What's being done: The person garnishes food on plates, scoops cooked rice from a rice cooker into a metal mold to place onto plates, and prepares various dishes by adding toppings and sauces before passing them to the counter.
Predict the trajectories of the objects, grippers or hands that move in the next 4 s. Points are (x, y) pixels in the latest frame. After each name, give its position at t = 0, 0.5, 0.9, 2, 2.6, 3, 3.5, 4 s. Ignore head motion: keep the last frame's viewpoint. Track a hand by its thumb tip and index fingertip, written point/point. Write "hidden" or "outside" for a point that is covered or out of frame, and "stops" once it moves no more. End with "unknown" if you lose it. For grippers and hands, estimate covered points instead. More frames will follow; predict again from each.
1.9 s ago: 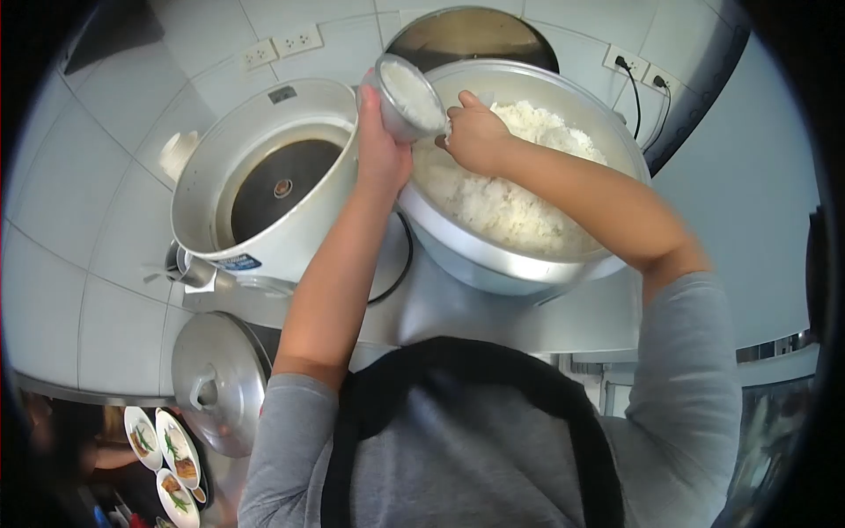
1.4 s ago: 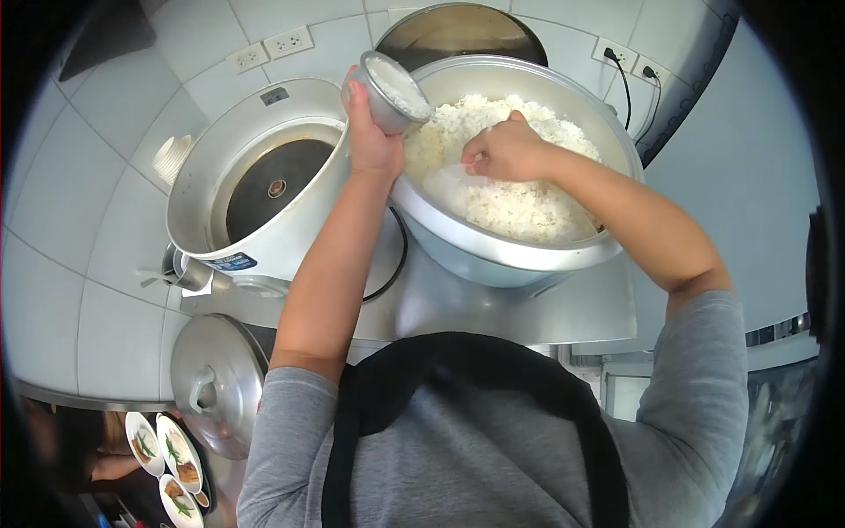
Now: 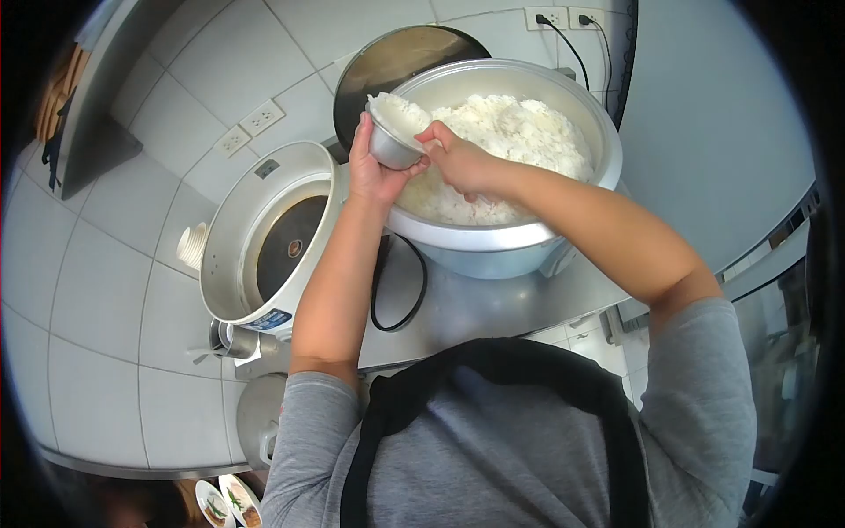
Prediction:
round metal rice mold: (397, 131) (407, 131) (408, 134) (392, 115) (407, 120) (362, 143) (386, 519) outside
white plastic rice paddle: (412, 129) (417, 81) (452, 127) (422, 104) (449, 120) (512, 102) (416, 133) (332, 521)
left hand: (366, 115)/(396, 110) (376, 116)/(395, 111) (377, 115)/(386, 107) (351, 104)/(384, 95) (381, 95)/(380, 87) (304, 163)/(347, 121) outside outside
right hand: (430, 147)/(424, 149) (465, 104)/(451, 102) (460, 123)/(448, 126) (471, 108)/(449, 98) (473, 113)/(453, 119) (530, 93)/(503, 91) (409, 112)/(382, 107) (356, 526)/(355, 523)

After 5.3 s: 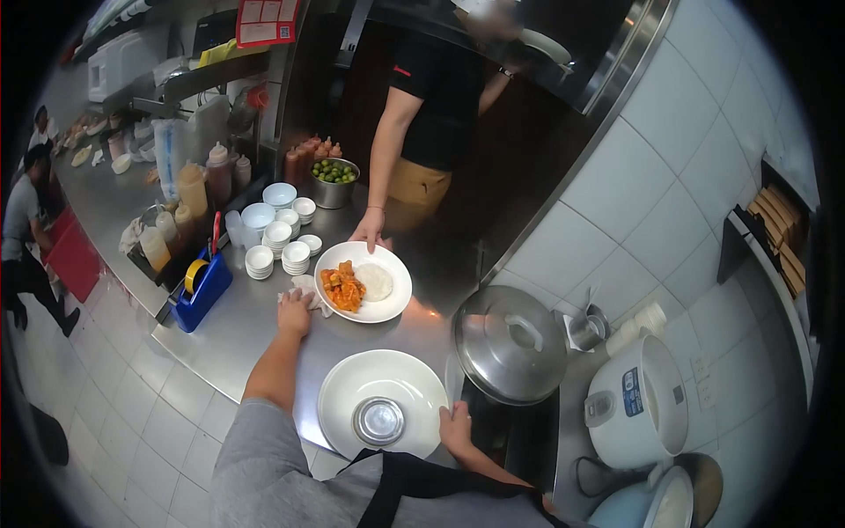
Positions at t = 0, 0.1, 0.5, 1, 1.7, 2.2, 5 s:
round metal rice mold: (379, 421) (379, 421) (368, 419) (415, 408) (391, 426) hidden hidden
white plastic rice paddle: (453, 385) (455, 385) (451, 389) (499, 410) (473, 419) (470, 425) hidden
large white plate: (383, 405) (383, 406) (373, 406) (427, 403) (402, 418) (358, 427) (358, 427)
large white plate: hidden hidden hidden (355, 406) (227, 386) (364, 389) hidden
crumpled white cloth: (309, 293) (313, 297) (281, 297) (254, 296) stops
left hand: (307, 308)/(309, 294) (310, 313)/(312, 298) (282, 304)/(267, 290) (331, 428)/(327, 413) (203, 439)/(192, 418) (321, 420)/(319, 408) unknown
right hand: (440, 409)/(451, 406) (440, 407)/(452, 404) (428, 414)/(441, 407) (471, 428)/(473, 414) (448, 437)/(451, 424) (459, 435)/(451, 431) unknown

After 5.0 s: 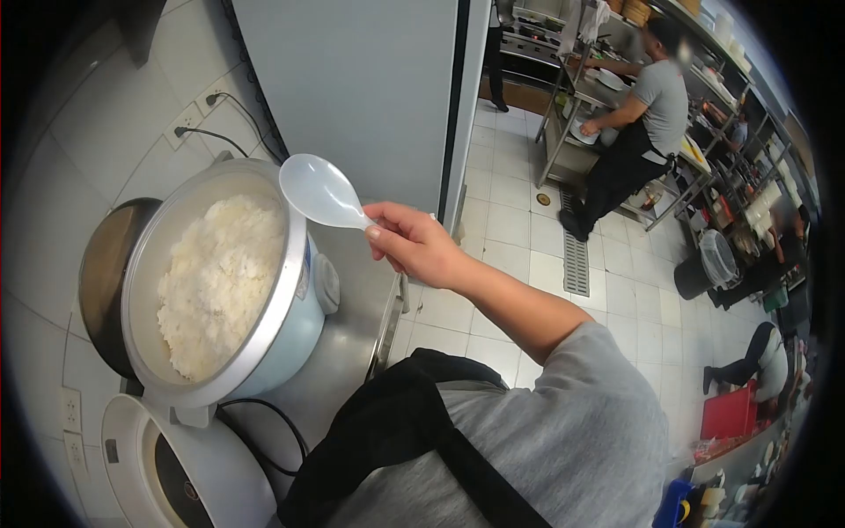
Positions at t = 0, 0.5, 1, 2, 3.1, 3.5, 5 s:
round metal rice mold: hidden hidden hidden (464, 466) (688, 461) (735, 425) (743, 466)
white plastic rice paddle: hidden hidden (268, 222) (403, 498) (699, 489) (745, 441) (744, 483)

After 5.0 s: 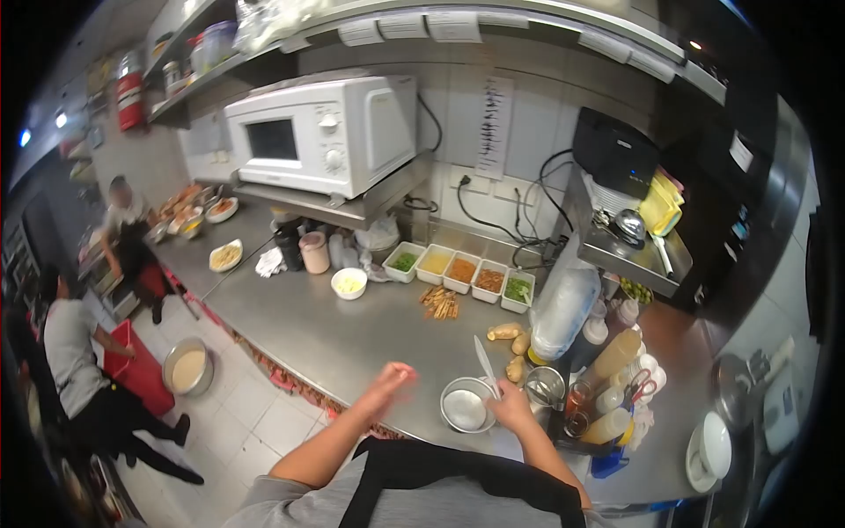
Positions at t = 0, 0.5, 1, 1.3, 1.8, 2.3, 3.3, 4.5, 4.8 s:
round metal rice mold: (467, 405) (421, 391) (409, 389) (421, 387) (378, 366) (383, 368) outside hidden hidden
white plastic rice paddle: (486, 366) (483, 371) (459, 385) (498, 347) (478, 63) (533, 45) outside hidden hidden
left hand: (403, 374)/(412, 375) (401, 366)/(433, 383) (387, 366)/(421, 379) (396, 361)/(429, 375) (349, 344)/(388, 350) (354, 345)/(393, 353) (678, 517)/outside unknown
right hand: (486, 400)/(490, 388) (471, 400)/(477, 394) (451, 412)/(457, 408) (487, 370)/(487, 363) (512, 53)/(496, 31) (569, 60)/(552, 30) outside unknown

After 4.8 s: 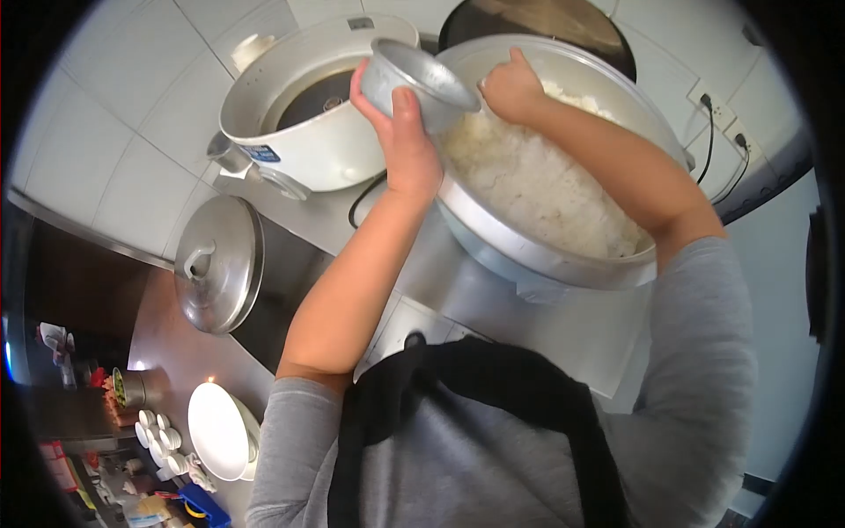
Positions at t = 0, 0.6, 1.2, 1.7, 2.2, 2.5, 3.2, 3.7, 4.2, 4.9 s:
round metal rice mold: (419, 87) (409, 85) (477, 55) (498, 40) (446, 55) (433, 55) (441, 55) (488, 55) (477, 64) (487, 71)
white plastic rice paddle: (483, 90) (515, 65) (555, 36) (552, 14) (510, 57) (515, 73) (526, 115) (541, 57) (492, 67) (502, 82)
left hand: (392, 87)/(368, 67) (407, 79)/(373, 56) (436, 13)/(480, 33) (449, 12)/(503, 18) (412, 33)/(434, 31) (404, 37)/(401, 28) (397, 32)/(436, 28) (439, 25)/(492, 29) (437, 27)/(491, 38) (458, 46)/(477, 30)
right hand: (500, 91)/(500, 93) (490, 138)/(497, 139) (582, 50)/(582, 54) (596, 50)/(582, 40) (539, 65)/(535, 59) (480, 110)/(492, 110) (550, 104)/(565, 120) (573, 83)/(566, 61) (504, 106)/(501, 90) (530, 97)/(519, 95)

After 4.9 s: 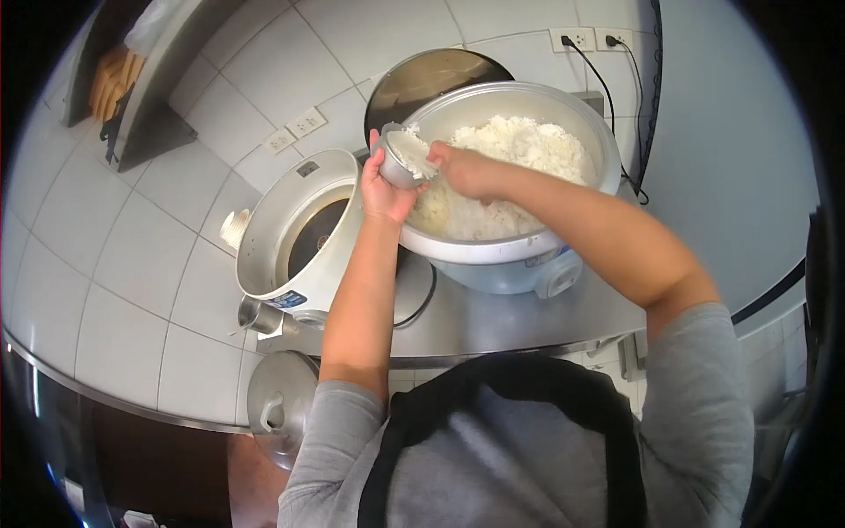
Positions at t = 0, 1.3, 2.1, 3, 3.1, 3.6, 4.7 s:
round metal rice mold: (405, 156) (406, 115) (303, 494) outside stops
white plastic rice paddle: (420, 156) (426, 126) (266, 407) (245, 322) stops
steel rice cooker lid: (433, 79) (433, 79) (433, 79) (433, 79) (433, 79) (408, 97) (459, 198)
left hand: (377, 152)/(382, 132) (370, 112)/(364, 89) outside/(285, 499) (275, 503)/(248, 490) (271, 492)/(245, 479) (311, 448)/(275, 425) (481, 269)/(455, 222)
right hand: (436, 154)/(432, 158) (457, 139)/(442, 135) (284, 410)/(269, 417) (217, 258)/(220, 260) (252, 167)/(267, 164) (419, 28)/(413, 29) (602, 135)/(615, 142)

